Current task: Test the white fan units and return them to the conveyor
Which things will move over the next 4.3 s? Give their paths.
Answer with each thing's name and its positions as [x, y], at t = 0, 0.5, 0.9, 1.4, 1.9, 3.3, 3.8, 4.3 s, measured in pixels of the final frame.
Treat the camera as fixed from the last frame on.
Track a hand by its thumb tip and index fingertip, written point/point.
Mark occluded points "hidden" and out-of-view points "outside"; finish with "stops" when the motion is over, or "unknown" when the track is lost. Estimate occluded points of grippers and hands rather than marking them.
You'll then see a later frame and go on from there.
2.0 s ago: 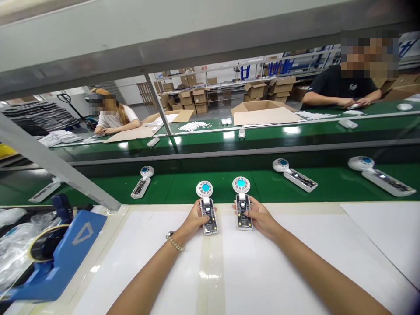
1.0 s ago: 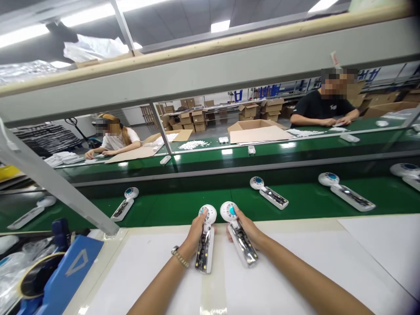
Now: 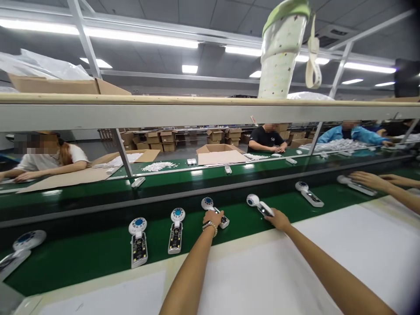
white handheld fan unit: [215, 213] [194, 245] [189, 265] [189, 279] [193, 279] [196, 280] stops
white handheld fan unit: [261, 207] [223, 252] [209, 270] [205, 289] [208, 293] [212, 296] [214, 292] [214, 291]
left hand: [224, 210]/[221, 214] [206, 241]/[200, 233] [196, 253]/[194, 241] [197, 259]/[197, 244] [199, 259]/[199, 244] [200, 264]/[197, 244] stops
right hand: [265, 214]/[267, 212] [220, 242]/[220, 229] [212, 251]/[211, 234] [212, 252]/[211, 236] [213, 252]/[209, 236] [213, 257]/[210, 237] stops

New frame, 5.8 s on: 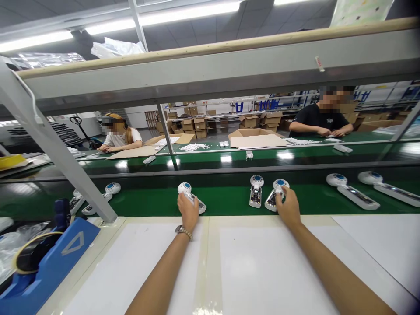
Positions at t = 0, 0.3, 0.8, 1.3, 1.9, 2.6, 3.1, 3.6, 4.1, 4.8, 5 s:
white handheld fan unit: [192, 198] [103, 209] stops
white handheld fan unit: [277, 194] [192, 194] stops
white handheld fan unit: [256, 191] [247, 191] [219, 215] [227, 226] [226, 225] [227, 226] [227, 226] [228, 226] [228, 219] [220, 190] [220, 190]
white handheld fan unit: [388, 187] [388, 187] [388, 187] [388, 187] [388, 187] [388, 187] [388, 187] [388, 187] [388, 187] [278, 187] [275, 190]
left hand: [196, 197]/[187, 191] [215, 207]/[215, 196] [209, 207]/[214, 194] [218, 211]/[223, 197] [220, 210]/[223, 198] [218, 208]/[223, 197] [218, 208]/[223, 198] [215, 210]/[223, 198] [217, 211]/[220, 192] [215, 209]/[218, 197] [217, 204]/[217, 198]
right hand: [275, 194]/[279, 186] [241, 200]/[250, 190] [228, 232]/[228, 211] [230, 230]/[224, 226] [230, 230]/[226, 229] [231, 231]/[224, 225] [231, 233]/[223, 225] [230, 233]/[224, 227] [231, 225]/[226, 219] [284, 189]/[284, 184] [276, 193]/[281, 194]

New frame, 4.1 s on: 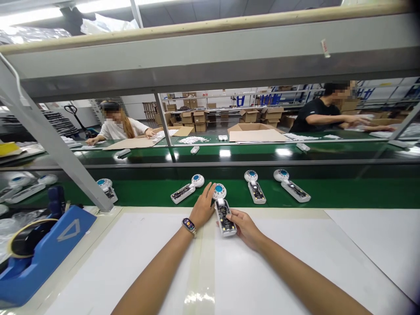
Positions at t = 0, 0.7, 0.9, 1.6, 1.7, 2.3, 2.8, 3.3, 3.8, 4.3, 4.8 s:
white handheld fan unit: [223, 210] [217, 182] stops
white handheld fan unit: [255, 187] [255, 187] [255, 187] [248, 193] [244, 200] [224, 207] [229, 208] [233, 206] stops
white handheld fan unit: [291, 186] [274, 181] [272, 183] [267, 196] [257, 204] [241, 208] stops
left hand: [213, 203]/[216, 185] [211, 201]/[214, 190] [213, 196]/[214, 191] [239, 198]/[231, 194] [235, 204]/[226, 197] [225, 210]/[222, 200] [227, 212]/[225, 201] stops
right hand: [226, 216]/[221, 211] [280, 183]/[280, 178] [272, 187]/[277, 188] [249, 199]/[255, 189] [244, 202]/[245, 195] [240, 214]/[238, 201] stops

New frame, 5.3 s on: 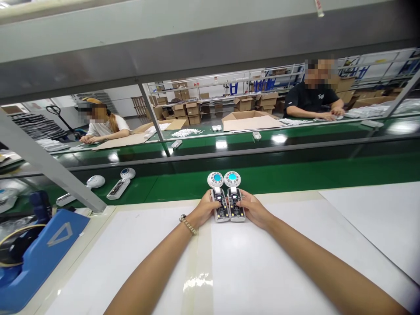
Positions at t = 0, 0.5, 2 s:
white handheld fan unit: [219, 197] [219, 196] [194, 187]
white handheld fan unit: [234, 196] [235, 196] [244, 178]
left hand: [223, 206]/[220, 192] [224, 205]/[220, 192] [199, 185]/[186, 179]
right hand: [236, 204]/[232, 190] [236, 204]/[233, 190] [242, 179]/[250, 170]

